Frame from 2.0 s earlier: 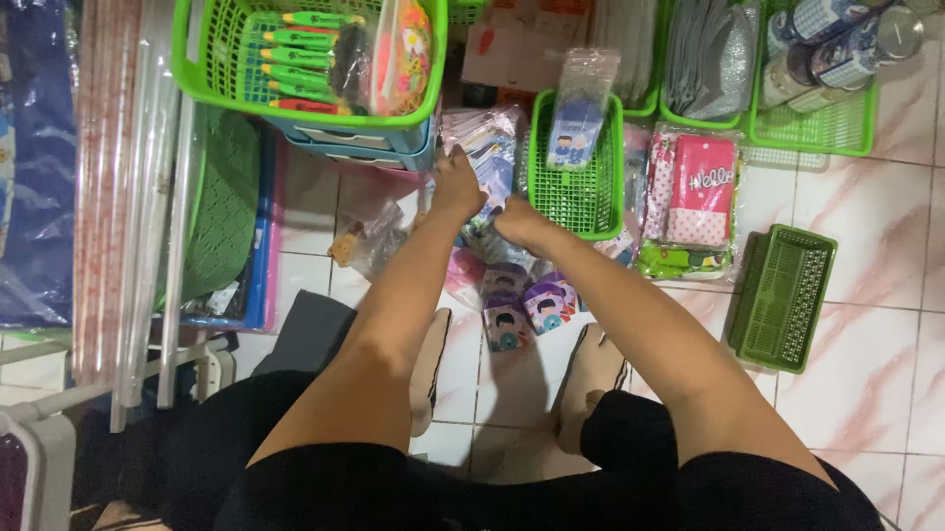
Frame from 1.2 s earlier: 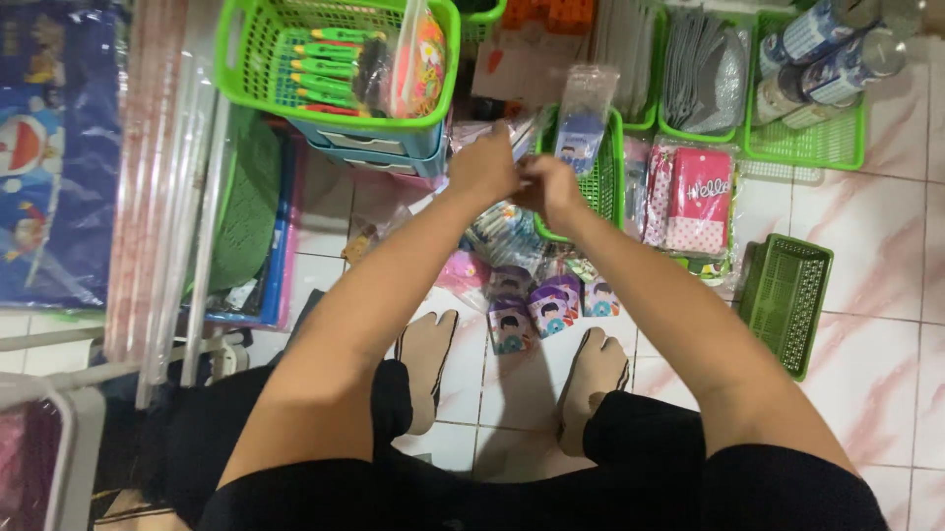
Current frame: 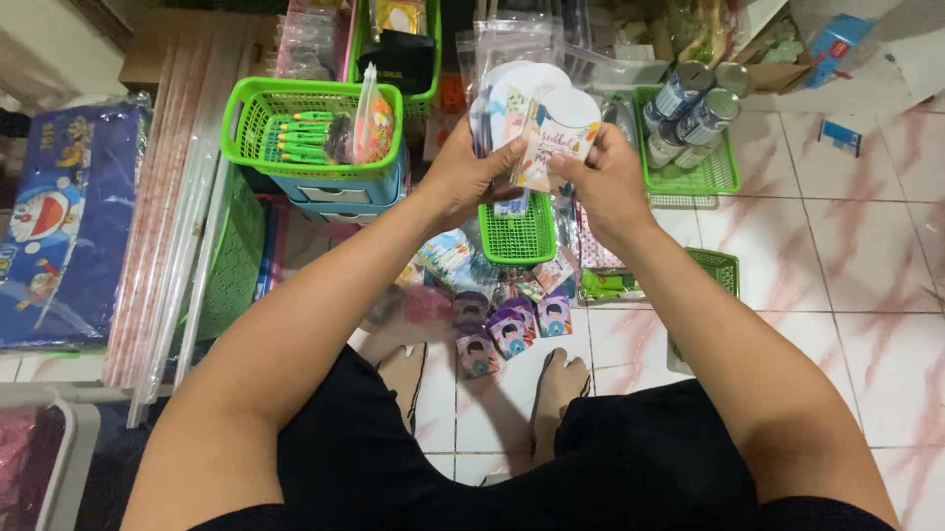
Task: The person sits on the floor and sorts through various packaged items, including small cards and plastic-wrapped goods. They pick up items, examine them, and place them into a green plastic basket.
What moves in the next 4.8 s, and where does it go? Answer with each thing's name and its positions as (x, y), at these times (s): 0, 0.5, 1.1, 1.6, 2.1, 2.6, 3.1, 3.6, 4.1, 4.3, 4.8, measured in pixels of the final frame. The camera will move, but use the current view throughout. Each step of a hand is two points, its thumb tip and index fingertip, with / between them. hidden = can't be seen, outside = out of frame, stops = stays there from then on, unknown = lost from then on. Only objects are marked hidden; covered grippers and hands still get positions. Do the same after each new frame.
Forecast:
stack of plastic-wrapped Eid envelopes: (532, 115) (528, 113) (510, 106) (523, 115) (526, 110) (583, 118) (536, 129) (496, 110) (534, 130) (542, 130) (523, 117)
left hand: (522, 142)/(508, 114) (519, 152)/(491, 103) (521, 149)/(493, 106) (516, 149)/(498, 106) (526, 148)/(503, 121) (539, 166)/(545, 126) (522, 154)/(524, 138) (480, 121)/(486, 108) (511, 139)/(509, 128) (525, 139)/(528, 128) (527, 118)/(519, 102)
right hand: (556, 157)/(571, 129) (564, 148)/(573, 117) (537, 149)/(549, 127) (547, 153)/(586, 117) (555, 139)/(575, 134) (561, 161)/(565, 136) (575, 142)/(562, 124) (597, 124)/(586, 117) (533, 161)/(528, 136) (541, 167)/(536, 136) (545, 142)/(536, 137)

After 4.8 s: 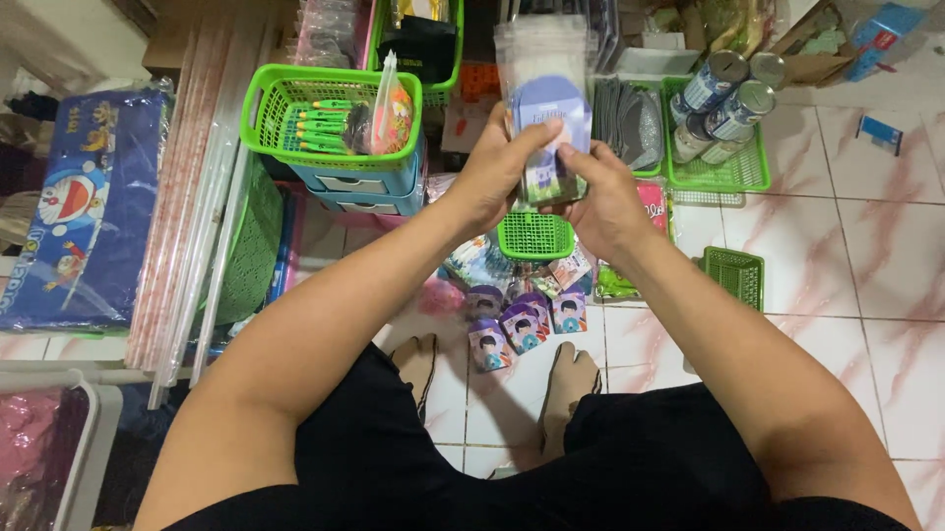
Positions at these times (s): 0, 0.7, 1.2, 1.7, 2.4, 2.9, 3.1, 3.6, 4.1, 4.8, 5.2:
left hand: (551, 122)/(543, 104) (576, 160)/(580, 130) (555, 140)/(563, 132) (539, 141)/(538, 115) (542, 135)/(531, 101) (538, 123)/(536, 101) (524, 124)/(529, 108) (511, 125)/(521, 117) (536, 140)/(536, 118) (530, 126)/(531, 118) (527, 133)/(531, 127)
right hand: (569, 148)/(559, 141) (585, 132)/(562, 136) (581, 126)/(585, 120) (600, 133)/(606, 112) (600, 136)/(609, 116) (593, 139)/(599, 118) (601, 136)/(609, 116) (601, 137)/(607, 116) (596, 140)/(602, 114) (602, 136)/(612, 106) (602, 138)/(609, 112)

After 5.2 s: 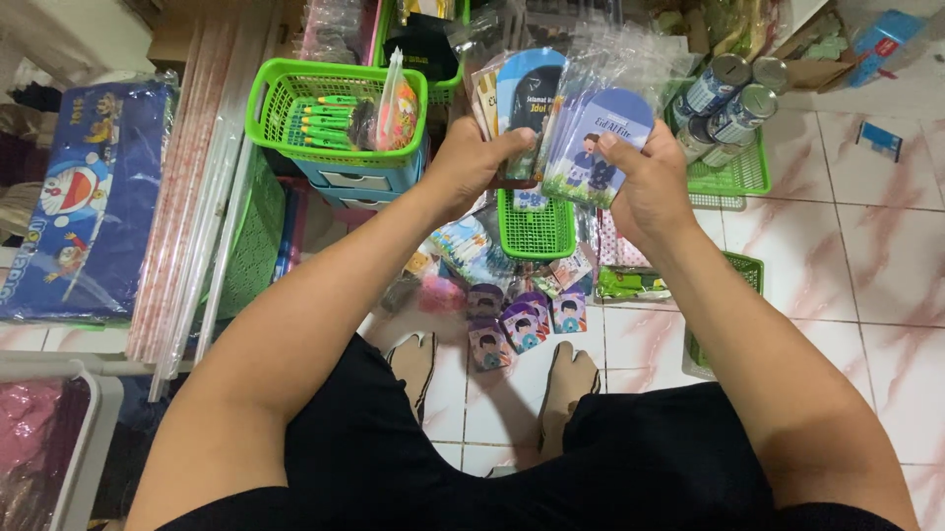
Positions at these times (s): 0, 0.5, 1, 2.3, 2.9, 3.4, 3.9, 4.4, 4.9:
left hand: (529, 132)/(533, 127) (523, 114)/(536, 116) (534, 134)/(539, 126) (548, 145)/(540, 110) (552, 140)/(533, 83) (543, 128)/(532, 96) (533, 113)/(529, 91) (544, 127)/(537, 105) (540, 129)/(536, 107)

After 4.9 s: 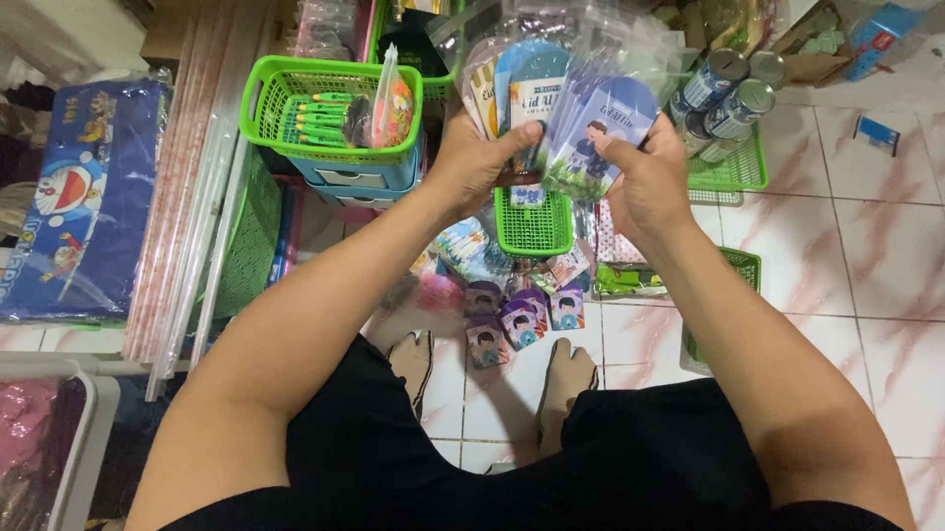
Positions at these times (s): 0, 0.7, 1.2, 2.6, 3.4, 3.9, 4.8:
stack of plastic-wrapped Eid envelopes: (561, 112) (562, 119) (565, 116) (571, 117) (565, 123) (559, 134) (568, 72)
left hand: (537, 128)/(534, 106) (525, 133)/(530, 117) (525, 125)/(535, 112) (549, 147)/(541, 111) (536, 140)/(532, 114) (544, 150)/(550, 147) (560, 94)/(554, 64)
right hand: (596, 140)/(613, 99) (596, 150)/(614, 109) (597, 145)/(618, 107) (601, 144)/(615, 106) (579, 138)/(585, 119) (584, 142)/(593, 124) (596, 88)/(619, 75)

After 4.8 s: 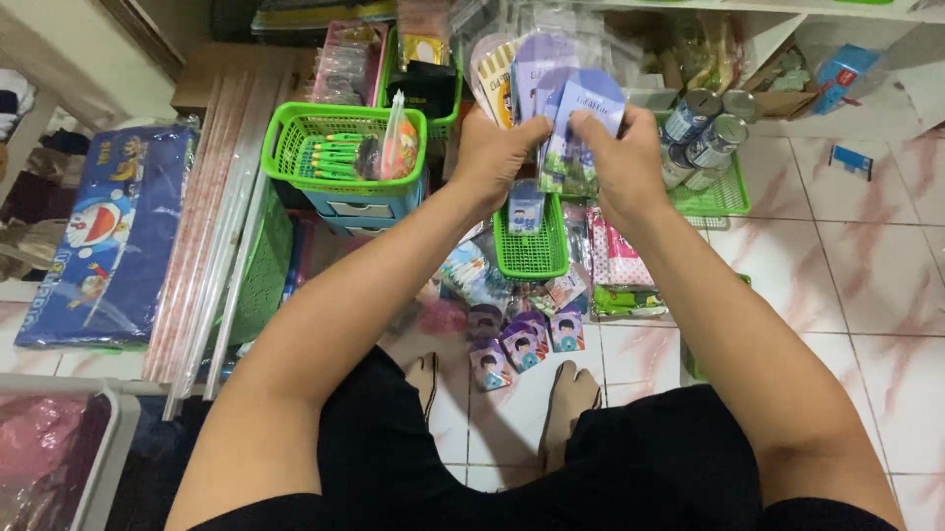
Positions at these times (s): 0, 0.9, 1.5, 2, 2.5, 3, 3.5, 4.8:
stack of plastic-wrapped Eid envelopes: (555, 103) (558, 138) (562, 142) (564, 141) (566, 140) (556, 141) (555, 143) (570, 155)
left hand: (549, 123)/(542, 96) (526, 153)/(528, 134) (534, 166)/(528, 143) (519, 163)/(519, 148) (520, 163)/(525, 143) (517, 158)/(519, 140) (508, 156)/(509, 143) (509, 151)/(521, 158)
right hand: (582, 117)/(603, 105) (591, 151)/(607, 124) (589, 155)/(601, 125) (601, 143)/(613, 121) (598, 145)/(613, 123) (583, 154)/(594, 132) (580, 154)/(600, 126) (574, 163)/(592, 130)

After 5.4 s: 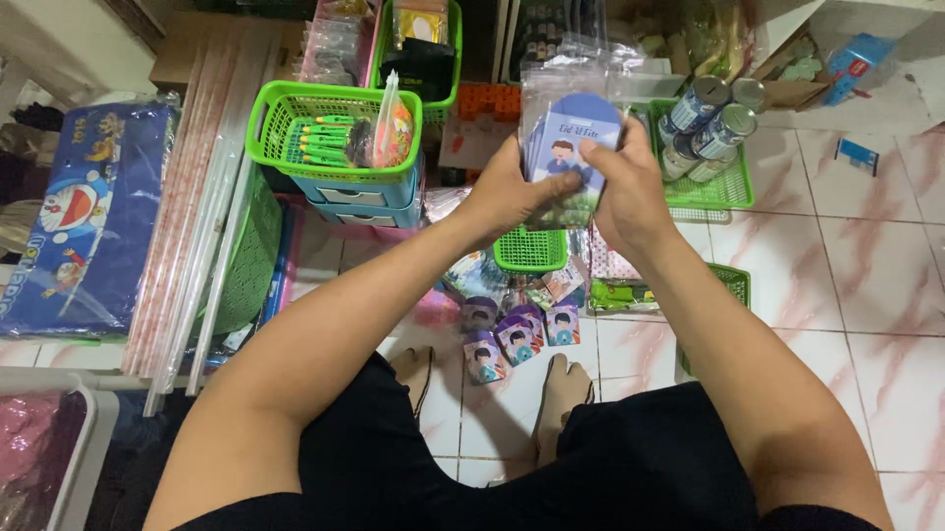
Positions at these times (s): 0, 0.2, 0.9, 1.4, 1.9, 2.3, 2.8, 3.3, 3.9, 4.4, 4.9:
stack of plastic-wrapped Eid envelopes: (570, 148) (537, 106) (563, 128) (575, 119) (560, 151) (557, 185) (538, 200) (516, 220) (507, 233) (532, 211) (524, 245)
blue Eid envelope packet: hidden hidden hidden hidden hidden hidden (549, 192) (540, 213) (537, 231) (537, 231) hidden
left hand: (577, 177)/(556, 140) (550, 124)/(533, 104) (593, 201)/(588, 105) (592, 146)/(563, 109) (553, 170)/(541, 156) (558, 199)/(542, 176) (537, 221)/(524, 197) (527, 234)/(526, 223) (512, 258)/(498, 240) (539, 224)/(534, 214) (525, 248)/(528, 244)
right hand: (590, 143)/(598, 110) (609, 128)/(601, 125) (600, 136)/(562, 128) (617, 133)/(599, 120) (578, 174)/(587, 146) (567, 202)/(561, 185) (551, 216)/(556, 208) (550, 225)/(549, 221) (559, 269)/(562, 263) (552, 222)/(551, 210) (543, 245)/(548, 238)

